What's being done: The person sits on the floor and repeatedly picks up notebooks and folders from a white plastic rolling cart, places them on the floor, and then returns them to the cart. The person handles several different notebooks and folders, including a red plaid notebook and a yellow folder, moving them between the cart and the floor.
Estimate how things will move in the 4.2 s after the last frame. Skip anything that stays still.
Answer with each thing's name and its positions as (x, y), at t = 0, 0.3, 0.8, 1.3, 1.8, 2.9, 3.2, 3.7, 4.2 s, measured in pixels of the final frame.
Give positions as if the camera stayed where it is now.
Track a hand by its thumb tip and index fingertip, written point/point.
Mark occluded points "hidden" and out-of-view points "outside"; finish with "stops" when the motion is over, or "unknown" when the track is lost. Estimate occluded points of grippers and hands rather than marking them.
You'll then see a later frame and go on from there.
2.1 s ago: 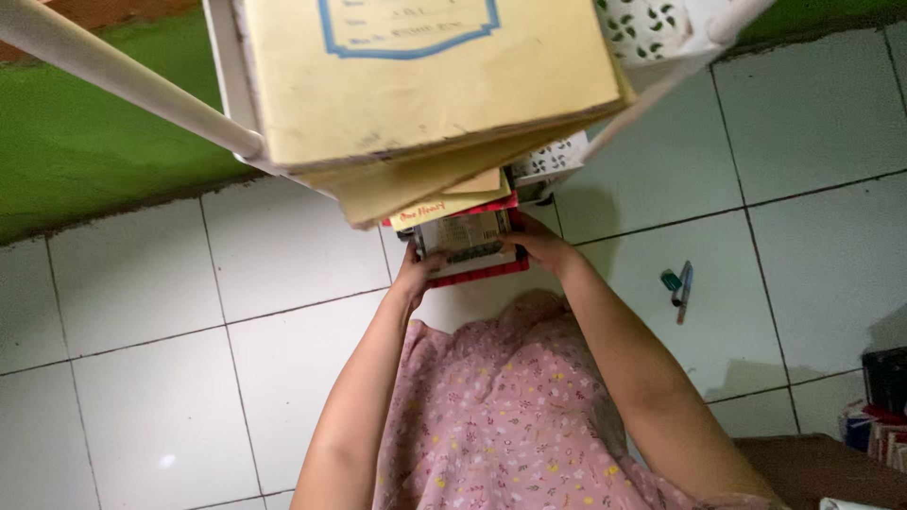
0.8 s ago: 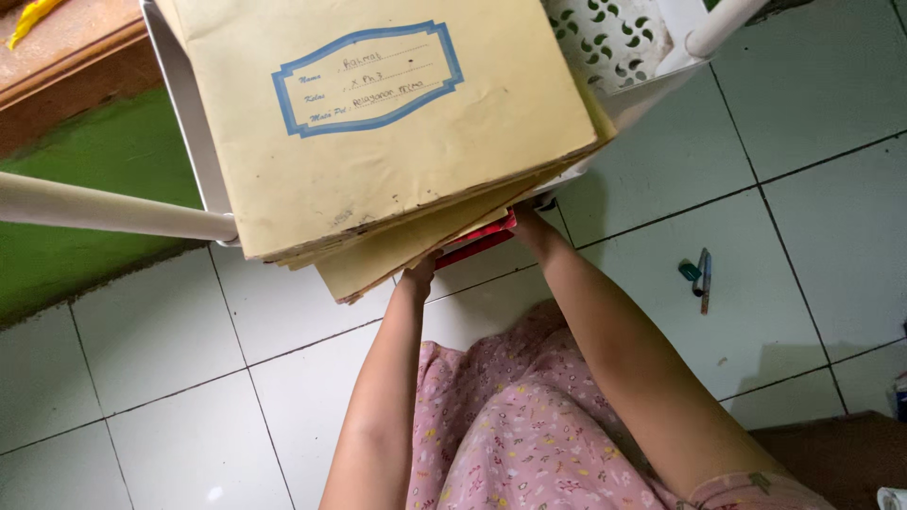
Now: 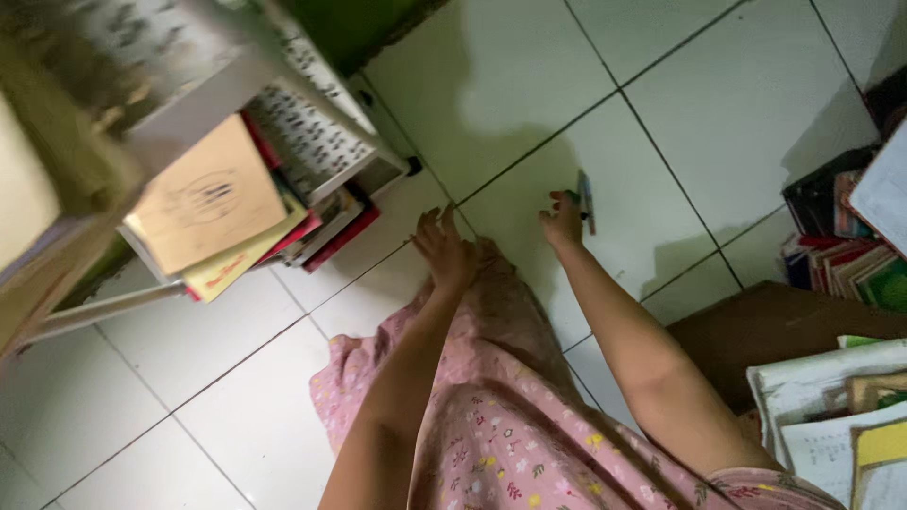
teal pencil sharpener: (571, 197) (571, 197) (566, 211) (562, 223) (524, 222) outside outside hidden hidden
blue pen and pencil bunch: (587, 203) (587, 203) (591, 211) (587, 208) (544, 208) outside outside (276, 41) (324, 90)
left hand: (468, 240)/(449, 205) (528, 248)/(534, 213) (567, 231)/(571, 216) (566, 234)/(552, 220) (523, 226)/(521, 222) outside outside outside (179, 20)/outside
right hand: (541, 212)/(552, 193) (572, 233)/(591, 198) (576, 234)/(592, 218) (585, 233)/(589, 222) (539, 227)/(539, 218) (216, 12)/outside (239, 16)/outside (260, 3)/outside (178, 97)/(125, 5)

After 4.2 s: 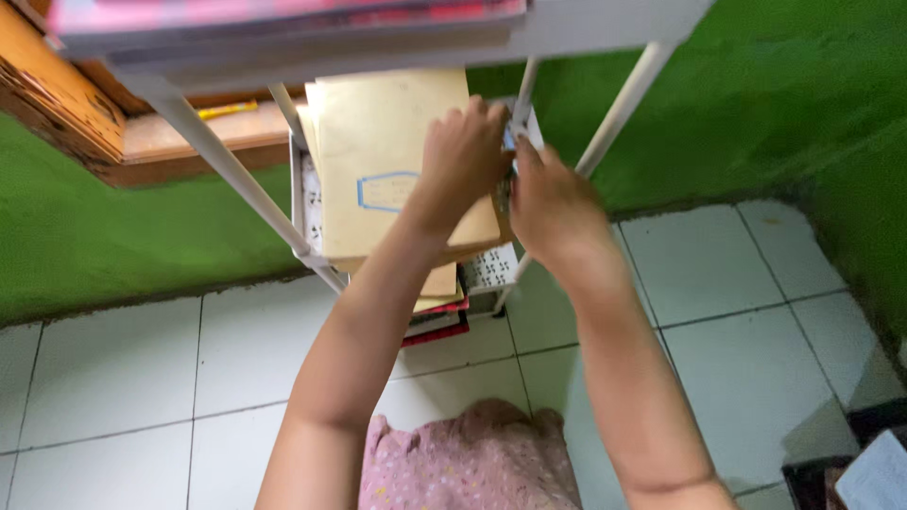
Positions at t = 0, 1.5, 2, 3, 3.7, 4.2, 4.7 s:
notebook stack with bunny cover: (283, 17) (382, 93) (395, 73) (694, 197) (756, 341) (641, 355) (592, 366)
left hand: (511, 153)/(498, 121) (283, 96)/(244, 36) (326, 92)/(279, 15) (583, 250)/(607, 163) (683, 356)/(675, 299) (589, 365)/(581, 333) (563, 371)/(551, 353)
right hand: (522, 181)/(523, 144) (451, 58)/(498, 5) (461, 54)/(478, 53) (783, 268)/(820, 192) (792, 401)/(822, 368) (657, 390)/(670, 373) (603, 390)/(614, 380)

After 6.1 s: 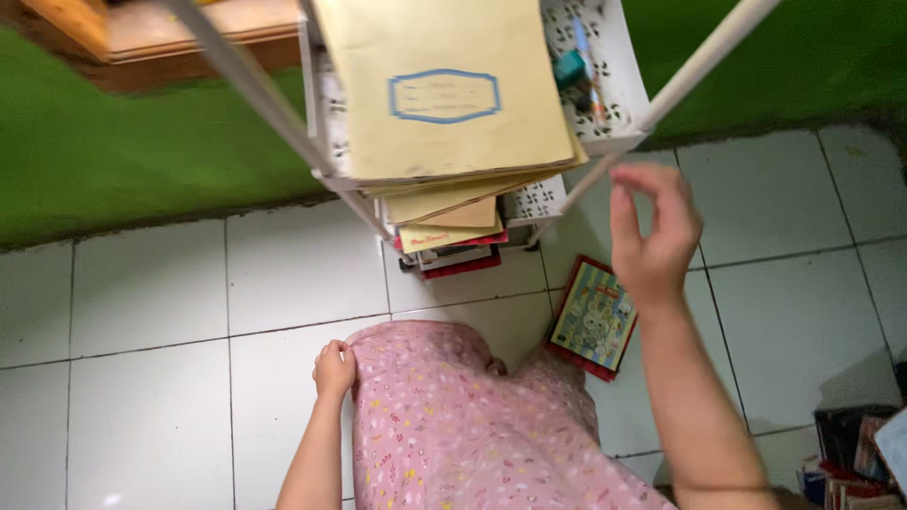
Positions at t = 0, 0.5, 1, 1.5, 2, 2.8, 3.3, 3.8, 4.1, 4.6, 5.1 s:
yellow notebook stack with blue label: (446, 78) (446, 78) (474, 72) (484, 97) (578, 290) (639, 310) (600, 310) stops
left hand: (352, 349)/(349, 347) (439, 245)/(423, 205) (444, 86)/(395, 30) (455, 115)/(411, 55) (530, 327)/(497, 257) (578, 312)/(580, 264) (578, 307)/(562, 260) (572, 313)/(557, 271) (561, 311)/(563, 286) (500, 294)/(518, 270) (542, 80)/(565, 19)
right hand: (620, 192)/(623, 178) (539, 90)/(557, 58) (535, 84)/(566, 44) (551, 107)/(586, 47) (666, 319)/(703, 235) (662, 345)/(681, 322) (610, 344)/(627, 329) (608, 348)/(614, 334) (618, 345)/(624, 337) (581, 277)/(585, 264) (577, 83)/(595, 42)

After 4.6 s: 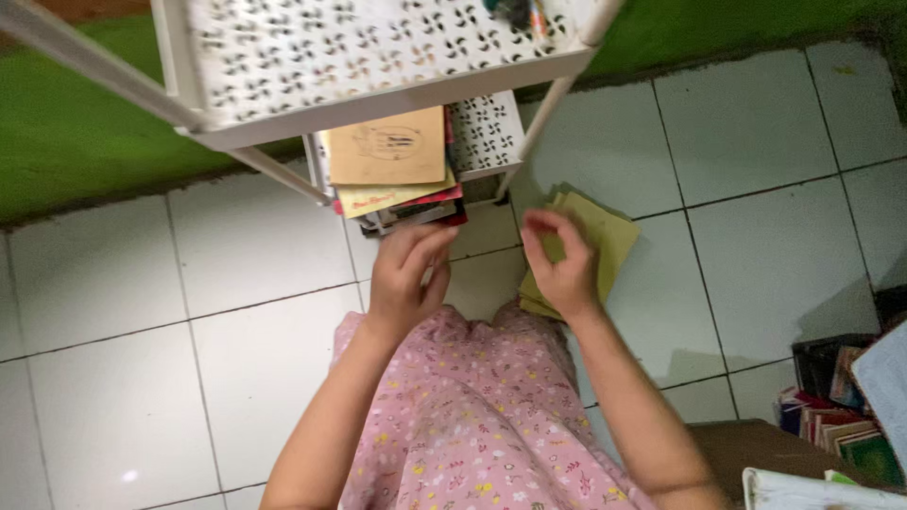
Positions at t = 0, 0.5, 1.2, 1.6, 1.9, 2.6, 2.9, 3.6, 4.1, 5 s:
teal pencil sharpener: (495, 4) hidden hidden outside (556, 153) (602, 293) (603, 299) (591, 298) (597, 294) (604, 276)
blue pen and pencil bunch: (539, 20) (539, 20) outside outside (670, 85) (621, 291) (614, 298) (601, 296) (597, 295) (617, 273)
left hand: (440, 257)/(452, 229) (468, 17)/outside outside outside (530, 179)/(555, 127) (598, 304)/(591, 283) (594, 310)/(588, 290) (595, 304)/(581, 309) (599, 301)/(589, 308) (441, 248)/(420, 218)
right hand: (531, 230)/(534, 217) (506, 16)/outside (511, 20)/outside (484, 20)/outside (611, 146)/(616, 120) (609, 301)/(603, 295) (600, 308)/(598, 304) (591, 305)/(600, 303) (588, 310)/(603, 306) (536, 224)/(554, 207)

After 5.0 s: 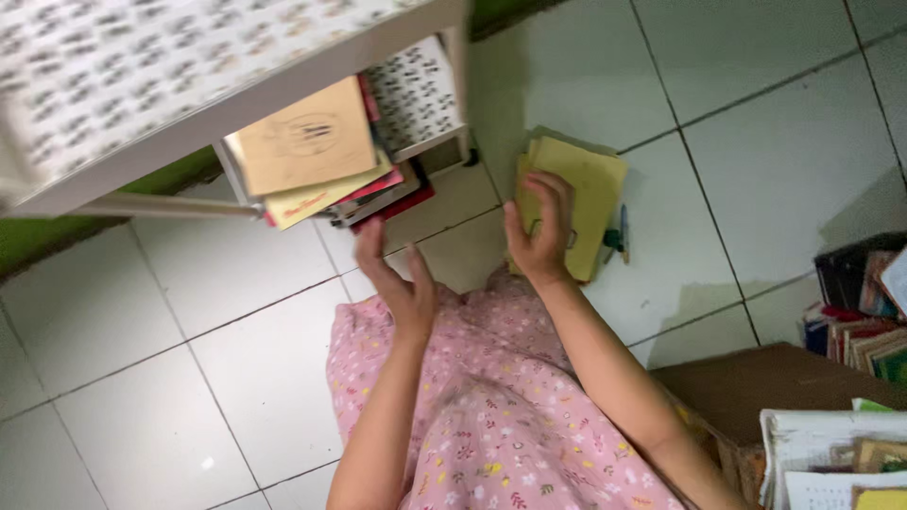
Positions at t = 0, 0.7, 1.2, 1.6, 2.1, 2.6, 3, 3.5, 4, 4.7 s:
book stack with ornate-bordered cream cover: (383, 195) (383, 195) (383, 195) (383, 195) (383, 195) (383, 195) (383, 195) (383, 195) (394, 198) (401, 207)
notebook stack with doodled brown cover: (308, 142) (335, 130) (343, 151) (449, 257) (566, 224) (567, 206) (566, 209) (582, 199) stops
left hand: (409, 248)/(375, 222) (260, 97)/(255, 85) (306, 167)/(259, 141) (412, 307)/(366, 268) (518, 243)/(500, 205) (525, 225)/(505, 185) (530, 229)/(508, 190) (427, 237)/(410, 203) (381, 193)/(363, 178) (385, 190)/(365, 172)
right hand: (510, 202)/(526, 179) (355, 65)/(359, 64) (393, 107)/(396, 99) (505, 239)/(497, 228) (605, 225)/(599, 225) (592, 218)/(589, 211) (589, 225)/(591, 215) (540, 221)/(557, 196) (415, 168)/(429, 153) (411, 162)/(416, 146)

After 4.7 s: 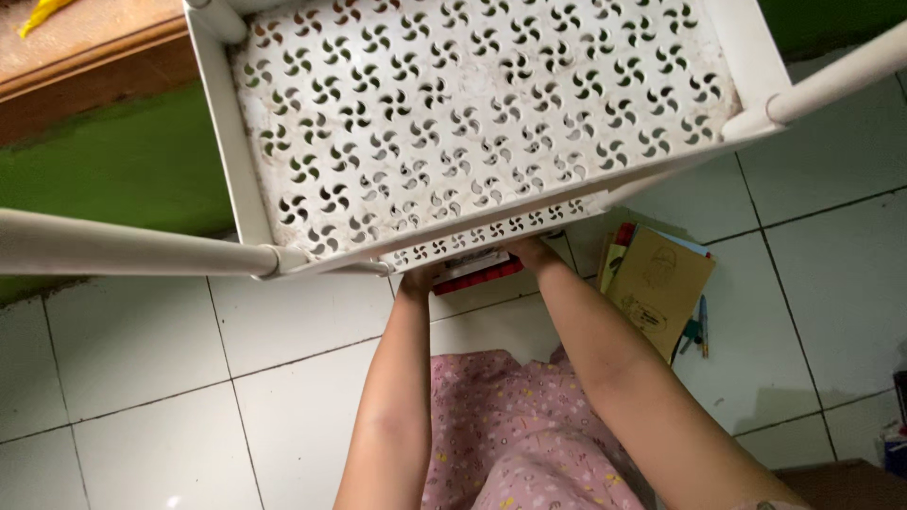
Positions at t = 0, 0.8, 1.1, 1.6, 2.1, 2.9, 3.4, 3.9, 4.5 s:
book stack with ornate-bordered cream cover: (471, 265) (535, 314) (624, 316) (646, 302) (672, 298) (672, 298) (672, 298) (672, 298) (650, 369)
red plaid Campus notebook: hidden (468, 262) (468, 262) (468, 262) (468, 262) (486, 272) (625, 338) (653, 300) (652, 303)
left hand: (449, 243)/(430, 221) (500, 335)/(494, 321) (576, 323)/(557, 305) (596, 306)/(574, 277) (482, 285)/(440, 280) (462, 316)/(445, 296) (554, 385)/(552, 353) (581, 329)/(583, 301) (600, 317)/(563, 287)
right hand: (486, 221)/(488, 204) (566, 336)/(574, 308) (638, 340)/(641, 323) (645, 327)/(653, 316) (588, 288)/(597, 270) (529, 279)/(523, 274) (641, 369)/(639, 359) (659, 333)/(663, 326) (648, 331)/(665, 324)

